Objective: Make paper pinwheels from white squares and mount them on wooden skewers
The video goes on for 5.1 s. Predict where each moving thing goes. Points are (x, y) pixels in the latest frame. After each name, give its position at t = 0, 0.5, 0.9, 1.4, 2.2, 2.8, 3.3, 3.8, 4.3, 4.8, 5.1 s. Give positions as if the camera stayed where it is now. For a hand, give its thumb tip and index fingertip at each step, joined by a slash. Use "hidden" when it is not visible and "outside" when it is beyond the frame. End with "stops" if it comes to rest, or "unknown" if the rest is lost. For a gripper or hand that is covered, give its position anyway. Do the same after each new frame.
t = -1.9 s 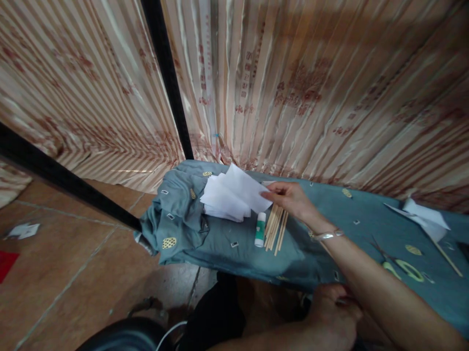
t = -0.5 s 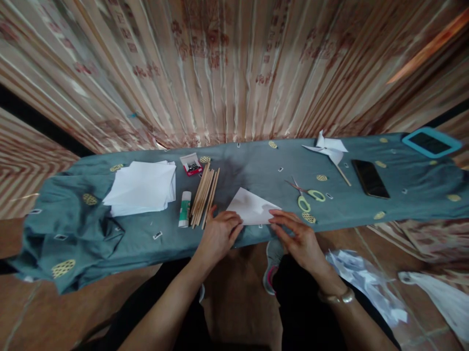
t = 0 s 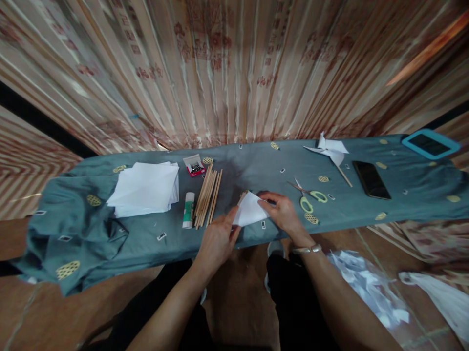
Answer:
white paper square: (249, 210) (247, 209) (247, 209) (248, 209) (251, 213) (251, 213) (275, 189) (260, 207) (261, 217) (252, 222) (257, 222)
left hand: (237, 226)/(239, 208) (254, 242)/(256, 221) (253, 241)/(255, 219) (252, 244)/(254, 221) (222, 259)/(229, 234) (232, 243)/(231, 222) (257, 236)/(263, 213) (249, 225)/(260, 208) (254, 231)/(261, 233) (245, 239)/(247, 240) (240, 229)/(239, 218)
right hand: (260, 201)/(257, 202) (257, 201)/(254, 200) (257, 200)/(255, 199) (255, 204)/(253, 197) (286, 208)/(286, 194) (271, 215)/(271, 208) (298, 207)/(297, 207) (275, 232)/(266, 225) (284, 231)/(268, 215) (278, 236)/(271, 234) (274, 226)/(272, 226)

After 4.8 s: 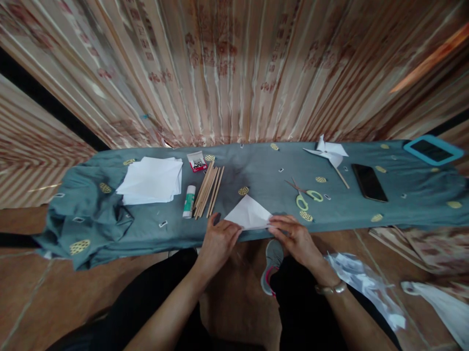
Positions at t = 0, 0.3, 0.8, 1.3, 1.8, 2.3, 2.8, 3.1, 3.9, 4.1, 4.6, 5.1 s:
white paper square: (248, 215) (253, 215) (246, 215) (247, 212) (247, 213) (247, 213) (247, 213) (249, 213) (257, 206) (253, 208) (247, 207) (244, 206)
left hand: (240, 230)/(243, 231) (236, 221)/(236, 211) (255, 240)/(262, 222) (257, 237)/(258, 216) (260, 241)/(257, 215) (259, 241)/(256, 216) (258, 241)/(256, 217) (247, 240)/(251, 217) (239, 241)/(243, 217) (239, 241)/(241, 216) (234, 241)/(235, 216) (238, 245)/(239, 221)
right hand: (271, 229)/(266, 228) (269, 220)/(267, 221) (267, 216)/(265, 210) (268, 214)/(268, 210) (268, 214)/(268, 209) (267, 213)/(268, 208) (261, 218)/(265, 203) (264, 221)/(269, 204) (280, 217)/(276, 204) (279, 216)/(276, 203) (283, 203)/(275, 195) (255, 215)/(260, 201)

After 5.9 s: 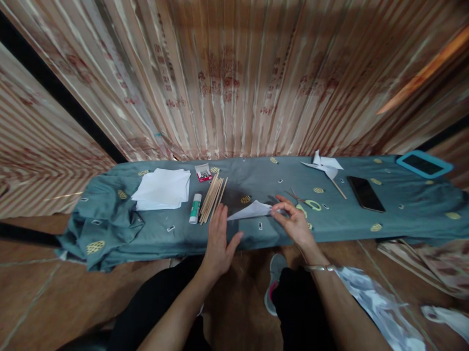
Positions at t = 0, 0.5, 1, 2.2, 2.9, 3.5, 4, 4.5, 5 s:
white paper square: (253, 211) (259, 219) (253, 222) (249, 204) (235, 193) (222, 189) (215, 187) stops
green-handled scissors: (303, 204) (303, 204) (303, 204) (303, 204) (301, 207) (273, 204) (269, 217) (250, 225) (236, 236)
left hand: (238, 233)/(228, 210) (247, 222)/(245, 216) (253, 225)/(254, 226) (248, 210)/(243, 208) (229, 201)/(225, 196) (219, 199)/(214, 194) (216, 198)/(212, 195) (223, 197)/(217, 191) (221, 197)/(216, 190)
right hand: (271, 212)/(271, 212) (272, 216)/(272, 216) (264, 224)/(258, 215) (274, 214)/(272, 202) (301, 212)/(302, 207) (276, 209)/(275, 205) (271, 216)/(260, 215) (247, 227)/(241, 221) (233, 244)/(226, 235)

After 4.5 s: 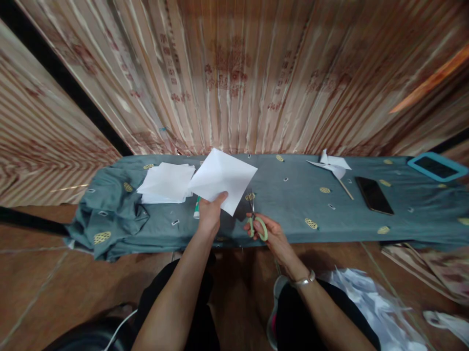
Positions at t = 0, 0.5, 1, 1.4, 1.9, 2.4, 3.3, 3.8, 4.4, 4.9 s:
white paper square: (223, 179) (220, 179) (224, 179) (225, 179) (225, 178) (223, 179) (224, 180) (230, 182) stops
green-handled scissors: (256, 221) (241, 232) (240, 229) (240, 229) (240, 230) (240, 229) (241, 229) (244, 226) stops
right hand: (253, 224)/(246, 217) (238, 240)/(231, 231) (237, 237)/(230, 229) (237, 236)/(231, 229) (236, 237)/(231, 228) (236, 238)/(231, 228) (238, 237)/(234, 227) stops

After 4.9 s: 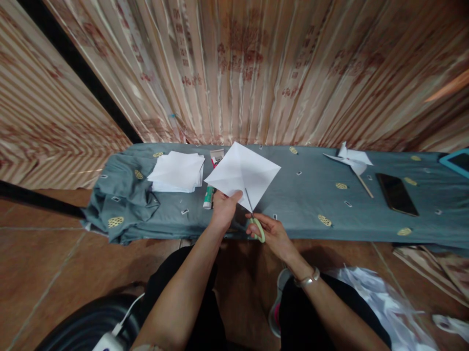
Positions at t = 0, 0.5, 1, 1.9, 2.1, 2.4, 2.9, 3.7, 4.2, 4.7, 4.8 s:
white paper square: (243, 175) (245, 176) (247, 179) (249, 179) (249, 179) (250, 180) (249, 180) (268, 203) (283, 217) (294, 184) (285, 185)
green-handled scissors: (254, 217) (255, 216) (257, 215) (258, 214) (258, 214) (259, 215) (259, 214) (316, 205) (320, 207) (334, 198) (326, 196)
left hand: (244, 192)/(239, 185) (245, 193)/(241, 188) (248, 194)/(244, 192) (250, 197)/(245, 192) (250, 196)/(245, 193) (251, 197)/(245, 193) (251, 197)/(246, 193) (258, 212)/(256, 205) (271, 226)/(269, 219) (268, 210)/(264, 198) (278, 216)/(273, 201)
right hand: (249, 226)/(246, 217) (249, 225)/(247, 218) (251, 222)/(252, 222) (253, 222)/(252, 224) (253, 222)/(252, 223) (253, 222)/(252, 224) (253, 222)/(252, 224) (311, 207)/(302, 203) (303, 214)/(305, 206) (314, 194)/(320, 195) (305, 193)/(310, 193)

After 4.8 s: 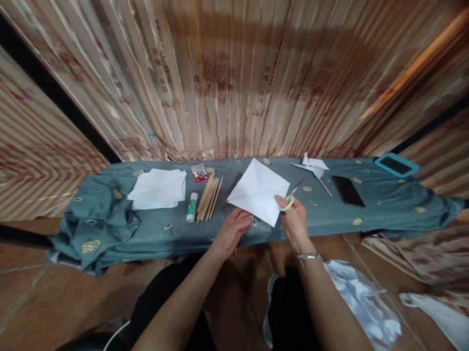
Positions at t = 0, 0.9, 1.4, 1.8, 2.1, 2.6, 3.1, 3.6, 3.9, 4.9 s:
white paper square: (259, 192) (225, 181) (229, 181) (229, 181) (229, 181) (229, 181) (227, 181) (227, 181) (227, 181) (232, 186)
green-handled scissors: (290, 198) (247, 233) (246, 228) stops
left hand: (252, 219)/(249, 207) (226, 197)/(220, 191) (230, 199)/(223, 194) (230, 199)/(224, 194) (230, 199)/(224, 194) (230, 198)/(224, 194) (229, 199)/(223, 194) (229, 199)/(223, 194) (228, 199)/(221, 192) (233, 203)/(226, 199)
right hand: (274, 197)/(279, 197) (242, 241)/(236, 232) (241, 235)/(235, 230) (240, 234)/(234, 230) (241, 233)/(234, 230) (241, 233)/(235, 230) (239, 236)/(235, 231) stops

